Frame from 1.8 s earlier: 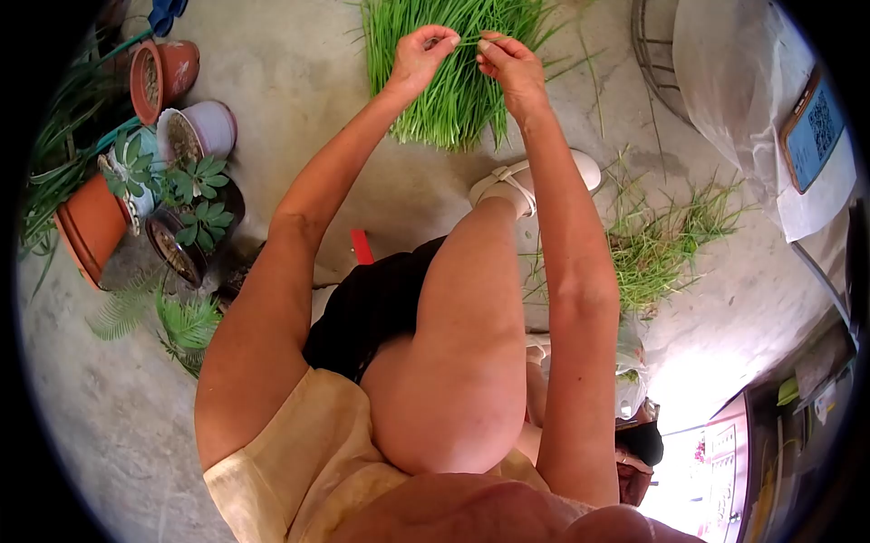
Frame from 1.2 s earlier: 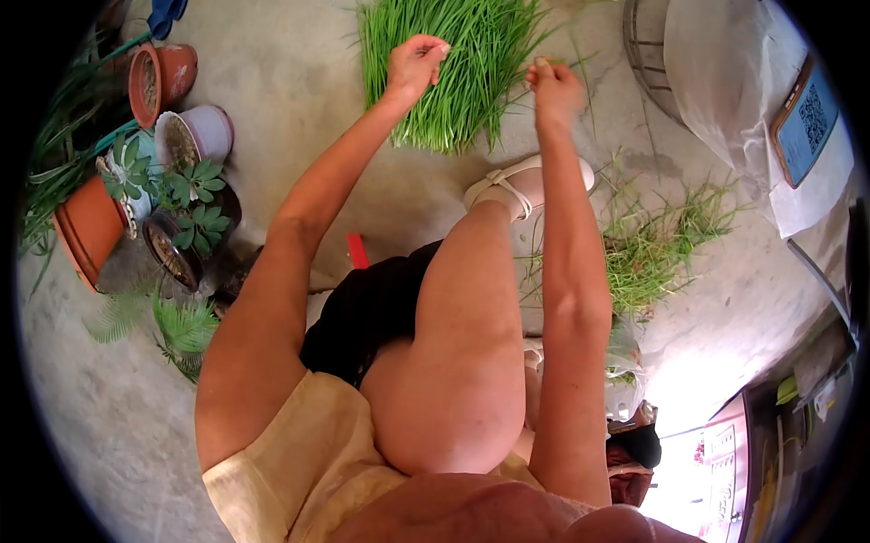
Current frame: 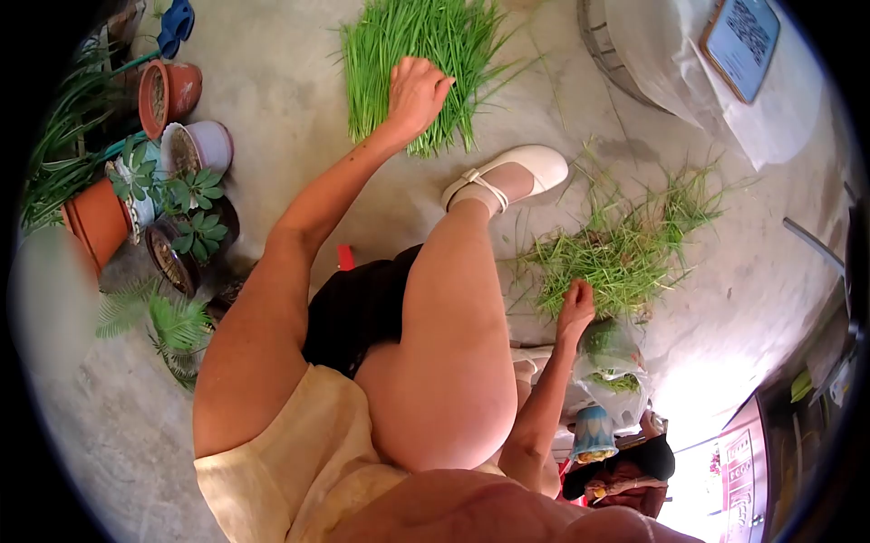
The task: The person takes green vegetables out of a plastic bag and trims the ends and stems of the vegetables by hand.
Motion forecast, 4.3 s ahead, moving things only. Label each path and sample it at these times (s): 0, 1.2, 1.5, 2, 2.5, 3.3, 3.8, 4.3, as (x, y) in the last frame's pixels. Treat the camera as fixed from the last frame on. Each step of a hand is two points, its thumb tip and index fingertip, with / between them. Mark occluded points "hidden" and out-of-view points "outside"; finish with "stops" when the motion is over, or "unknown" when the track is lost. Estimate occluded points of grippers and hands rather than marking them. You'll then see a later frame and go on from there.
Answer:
large bunch of green chives: hidden (618, 367) (618, 367) (624, 361) (626, 364) (615, 378) (633, 348) (632, 364)
left hand: (447, 84)/(442, 81) (565, 420)/(584, 416) (562, 447)/(583, 444) (571, 460)/(583, 451) (572, 452)/(586, 445) (561, 456)/(576, 449) (571, 460)/(587, 452) (569, 475)/(584, 457)
right hand: (573, 283)/(574, 283) (598, 378)/(598, 380) (602, 367)/(601, 361) (616, 358)/(625, 359) (632, 351)/(619, 366) (613, 385)/(616, 378) (638, 348)/(641, 333) (628, 349)/(634, 344)

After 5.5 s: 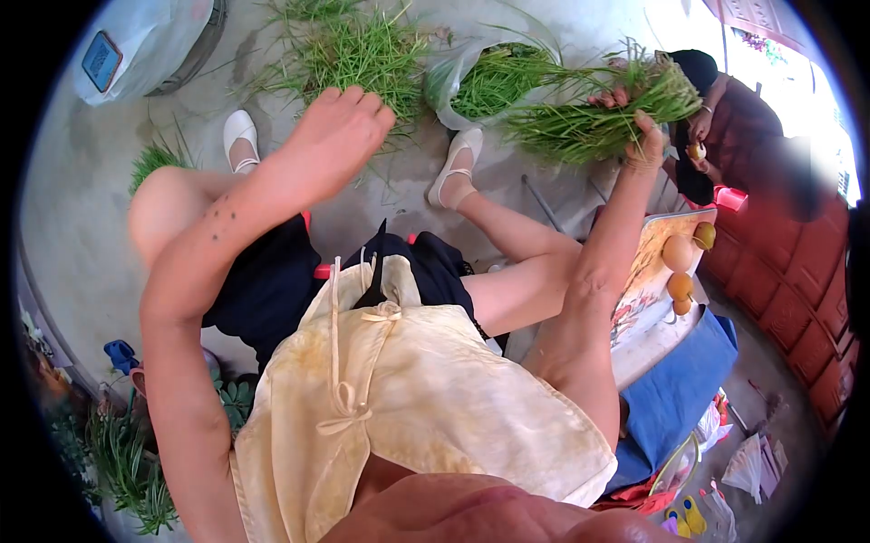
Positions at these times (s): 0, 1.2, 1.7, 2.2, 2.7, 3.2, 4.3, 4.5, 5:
large bunch of green chives: (612, 115) (410, 32) (362, 30) (298, 44) (331, 62) (343, 67) (346, 94) (338, 90) (337, 89)
few thin chive stalks: hidden hidden hidden hidden hidden outside outside outside (411, 0)
left hand: (356, 139)/(371, 123) (358, 14)/(364, 8) (413, 34)/outside outside/(326, 1) (344, 0)/(372, 7) outside/(398, 2) (374, 39)/(386, 44) (364, 32)/(375, 36) (367, 46)/(363, 42)
right hand: (643, 118)/(626, 86) outside outside (449, 4)/outside outside outside (424, 3)/outside (402, 15)/outside (390, 24)/outside

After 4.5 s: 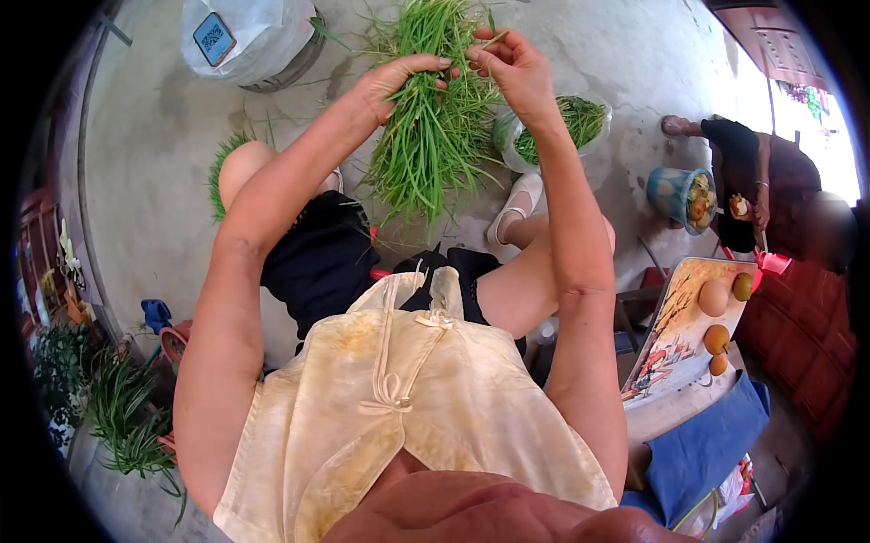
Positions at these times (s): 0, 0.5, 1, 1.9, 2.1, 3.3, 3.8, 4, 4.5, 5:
large bunch of green chives: (423, 103) (422, 103) (406, 98) (386, 87) (417, 103) (397, 100) (415, 97) (426, 101) (425, 112) (425, 115)
few thin chive stalks: (489, 42) (480, 43) (486, 46) (507, 44) (480, 51) (517, 61) (556, 52) (539, 74) (541, 78) (533, 66)
left hand: (446, 62)/(454, 67) (447, 73)/(444, 71) (435, 68)/(429, 61) (397, 42)/(403, 46) (437, 62)/(437, 61) (421, 65)/(417, 66) (436, 76)/(436, 71) (444, 87)/(444, 79) (446, 95)/(449, 89) (448, 100)/(450, 100)
right hand: (474, 53)/(478, 38) (465, 59)/(472, 39) (483, 51)/(496, 24) (520, 31)/(511, 34) (474, 48)/(472, 46) (509, 50)/(516, 46) (578, 24)/(567, 17) (531, 29)/(521, 26) (532, 17)/(528, 19) (502, 32)/(507, 23)

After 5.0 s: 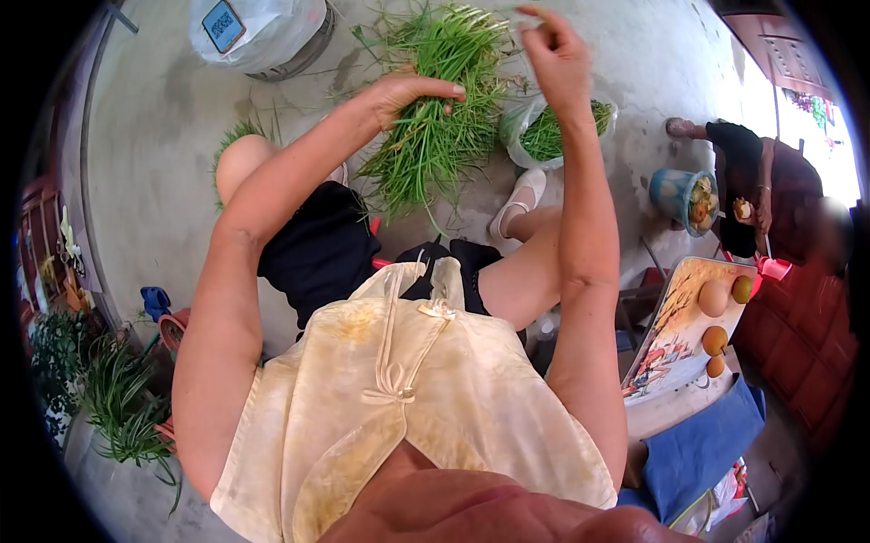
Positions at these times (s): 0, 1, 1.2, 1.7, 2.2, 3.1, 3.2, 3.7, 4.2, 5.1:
large bunch of green chives: (435, 106) (425, 92) (428, 90) (381, 55) (423, 83) (426, 85) (428, 87) (411, 79) (425, 82) (407, 63)
few thin chive stalks: (544, 61) (536, 53) (556, 55) (658, 84) (548, 46) (518, 51) (512, 45) (548, 62) (520, 53) (571, 62)
left hand: (459, 92)/(460, 92) (420, 40)/(455, 53) (427, 58)/(449, 72) (373, 25)/(378, 28) (430, 38)/(459, 43) (426, 37)/(468, 51) (426, 42)/(469, 57) (409, 35)/(451, 49) (427, 40)/(463, 58) (419, 24)/(434, 23)
right hand: (515, 27)/(520, 18) (516, 50)/(510, 43) (565, 29)/(561, 28) (670, 47)/(670, 50) (527, 30)/(530, 34) (488, 34)/(483, 33) (483, 37)/(479, 36) (530, 12)/(529, 20) (496, 24)/(487, 19) (554, 23)/(550, 24)

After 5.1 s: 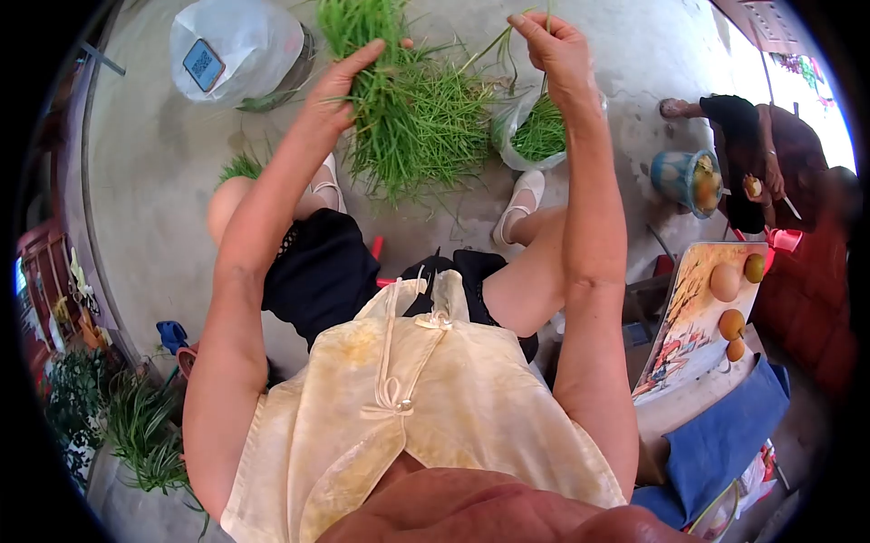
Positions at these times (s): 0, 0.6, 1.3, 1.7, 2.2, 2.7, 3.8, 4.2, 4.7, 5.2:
large bunch of green chives: (375, 84) (407, 99) (404, 101) (403, 101) (398, 101) (406, 101) (390, 89) (415, 90) (413, 80) (350, 89)
few thin chive stalks: (541, 57) (480, 60) (474, 66) (474, 69) (516, 57) (486, 65) (541, 53) (517, 74) (507, 81) (620, 78)
left hand: (380, 44)/(397, 40) (424, 60)/(431, 58) (421, 64)/(432, 68) (423, 66)/(428, 60) (418, 68)/(422, 60) (429, 70)/(433, 57) (409, 62)/(418, 60) (439, 77)/(443, 63) (434, 89)/(427, 60) (365, 63)/(365, 63)
right hand: (516, 20)/(514, 21) (445, 45)/(445, 47) (436, 57)/(436, 60) (437, 59)/(439, 63) (486, 27)/(490, 32) (450, 49)/(455, 51) (565, 13)/(551, 17) (515, 10)/(502, 18) (488, 16)/(493, 29) (628, 24)/(627, 28)

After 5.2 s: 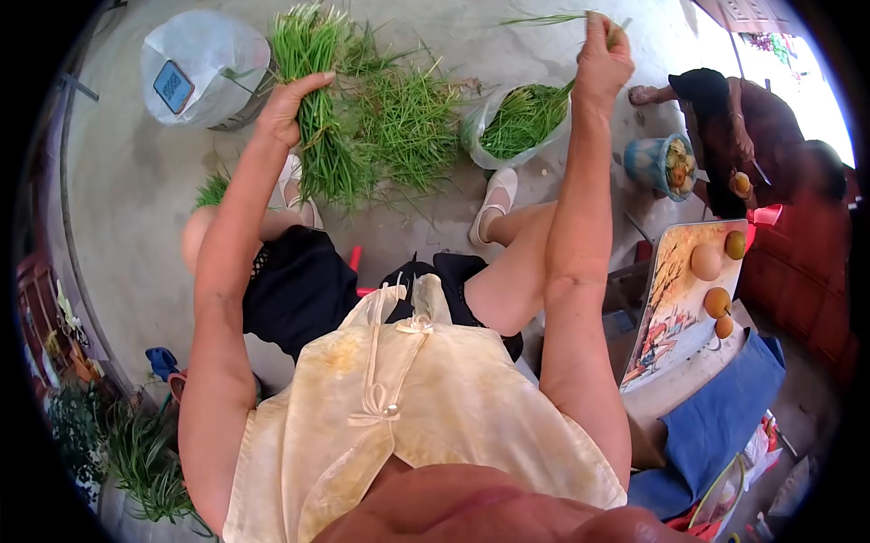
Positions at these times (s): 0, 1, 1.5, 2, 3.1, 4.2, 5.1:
large bunch of green chives: (315, 103) (366, 116) (368, 117) (371, 114) (348, 113) (367, 99) (318, 113)
few thin chive stalks: (582, 71) (446, 77) (448, 82) (450, 89) (483, 79) (469, 83) (575, 69)
left hand: (328, 76)/(328, 76) (383, 72)/(385, 74) (385, 75)/(391, 77) (394, 79)/(395, 75) (368, 70)/(371, 71) (393, 78)/(388, 73) (338, 86)/(333, 84)
right hand: (588, 15)/(587, 20) (412, 58)/(414, 59) (409, 57)/(407, 55) (405, 65)/(411, 70) (453, 57)/(461, 52) (461, 23)/(455, 27) (593, 18)/(594, 23)

